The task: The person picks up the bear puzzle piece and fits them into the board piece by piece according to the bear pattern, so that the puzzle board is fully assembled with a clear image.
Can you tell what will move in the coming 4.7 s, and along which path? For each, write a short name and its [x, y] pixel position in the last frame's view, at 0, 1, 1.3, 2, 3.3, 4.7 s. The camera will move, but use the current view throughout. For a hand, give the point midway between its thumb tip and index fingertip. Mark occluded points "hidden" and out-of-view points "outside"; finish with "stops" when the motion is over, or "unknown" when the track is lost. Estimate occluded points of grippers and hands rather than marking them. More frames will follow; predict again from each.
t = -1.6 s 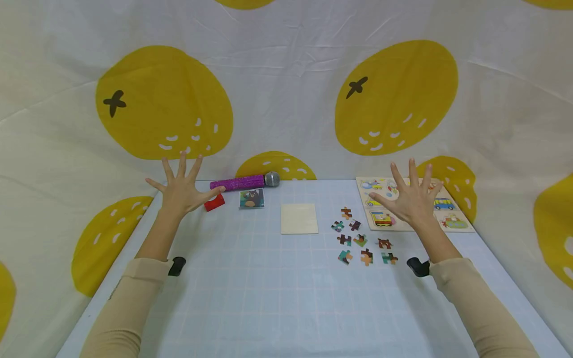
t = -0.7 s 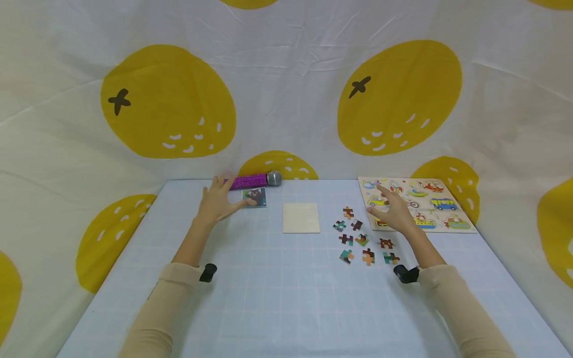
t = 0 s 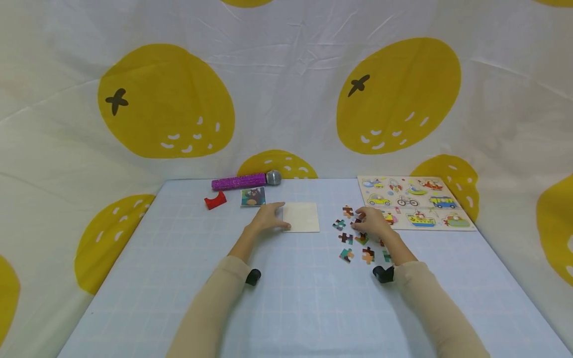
dark purple-brown corner puzzle piece: [356, 224] [352, 222] [337, 210] [312, 207] [307, 212] [309, 212]
right hand: [354, 220] [353, 219] [338, 208] [309, 209] [304, 215] [306, 216]

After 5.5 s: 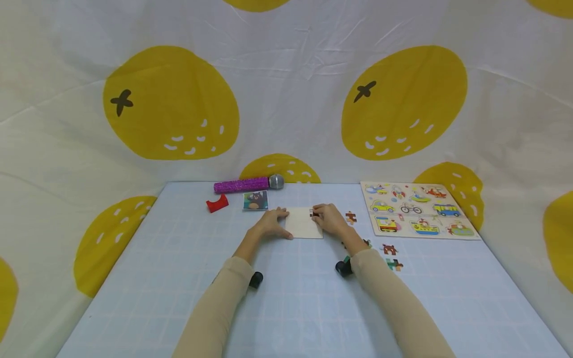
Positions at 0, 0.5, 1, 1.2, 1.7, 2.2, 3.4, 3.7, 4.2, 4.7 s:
small square wooden puzzle board: [304, 223] [303, 223] [305, 225] [301, 224] [296, 207] [305, 220] stops
dark purple-brown corner puzzle piece: [314, 214] [316, 212] [322, 211] [326, 211] [326, 212] [327, 212] [316, 213] stops
right hand: [312, 216] [314, 214] [320, 210] [326, 209] [327, 209] [328, 208] [315, 216] [313, 217] [313, 214] [311, 212]

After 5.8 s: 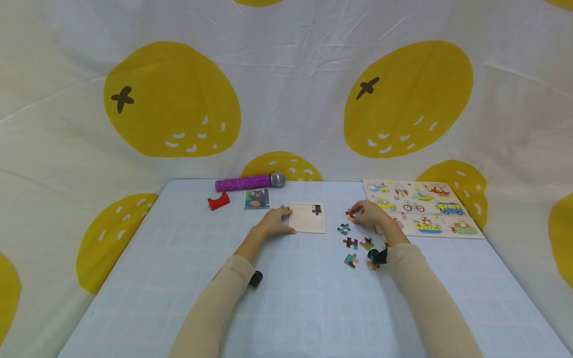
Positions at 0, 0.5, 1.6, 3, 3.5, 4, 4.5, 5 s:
teal corner puzzle piece: [344, 229] [344, 229] [342, 225] [318, 222] stops
right hand: [352, 216] [353, 216] [343, 224] [316, 222] [316, 226] [318, 230] [337, 227] [353, 245]

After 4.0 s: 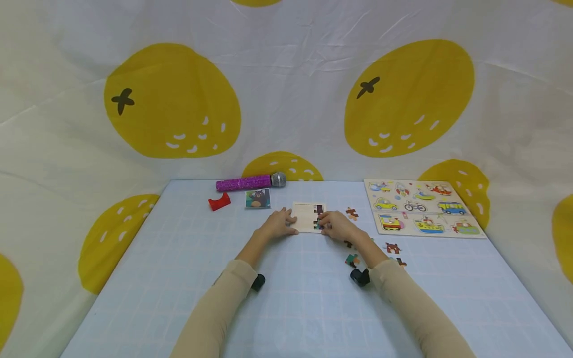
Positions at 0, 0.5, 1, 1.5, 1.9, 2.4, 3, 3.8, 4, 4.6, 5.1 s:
dark brown and teal edge puzzle piece: [348, 244] [348, 244] [351, 241] [353, 239] [347, 202] [341, 195] [335, 199] [327, 201] [324, 202] [317, 214] [317, 215]
right hand: [319, 230] [338, 227] [354, 245] [354, 241] [352, 203] [347, 195] [337, 197] [333, 199] [330, 200] [321, 213] [319, 216]

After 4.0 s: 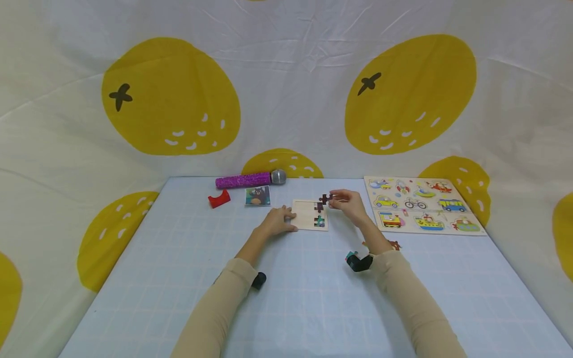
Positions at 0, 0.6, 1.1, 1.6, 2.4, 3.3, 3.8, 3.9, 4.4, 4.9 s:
dark brown and teal edge puzzle piece: [324, 200] [317, 212] stops
brown and peach center puzzle piece: [352, 210] [352, 210] [352, 210] [352, 210] [352, 210] [352, 210] [353, 209] [351, 209] [345, 205] [329, 201]
right hand: [330, 198] [321, 211] [319, 214] [319, 216] [319, 228] [326, 225] [353, 211] [352, 212] [350, 206] [330, 202]

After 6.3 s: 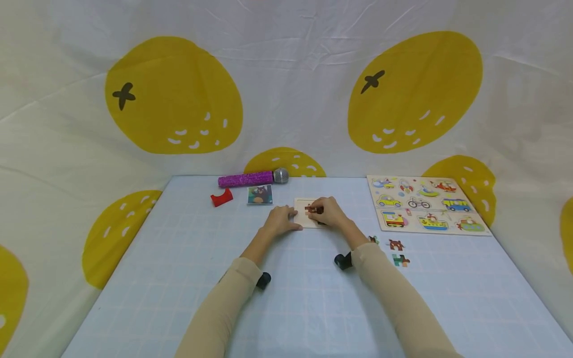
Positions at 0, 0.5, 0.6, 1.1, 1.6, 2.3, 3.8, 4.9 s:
bear face puzzle piece: [396, 245] [396, 245] [396, 245] [396, 245] [396, 245] [396, 245] [336, 200] [312, 204]
right hand: [308, 213] [311, 214] [312, 214] [316, 215] [365, 218] [399, 248] [338, 198] [314, 201]

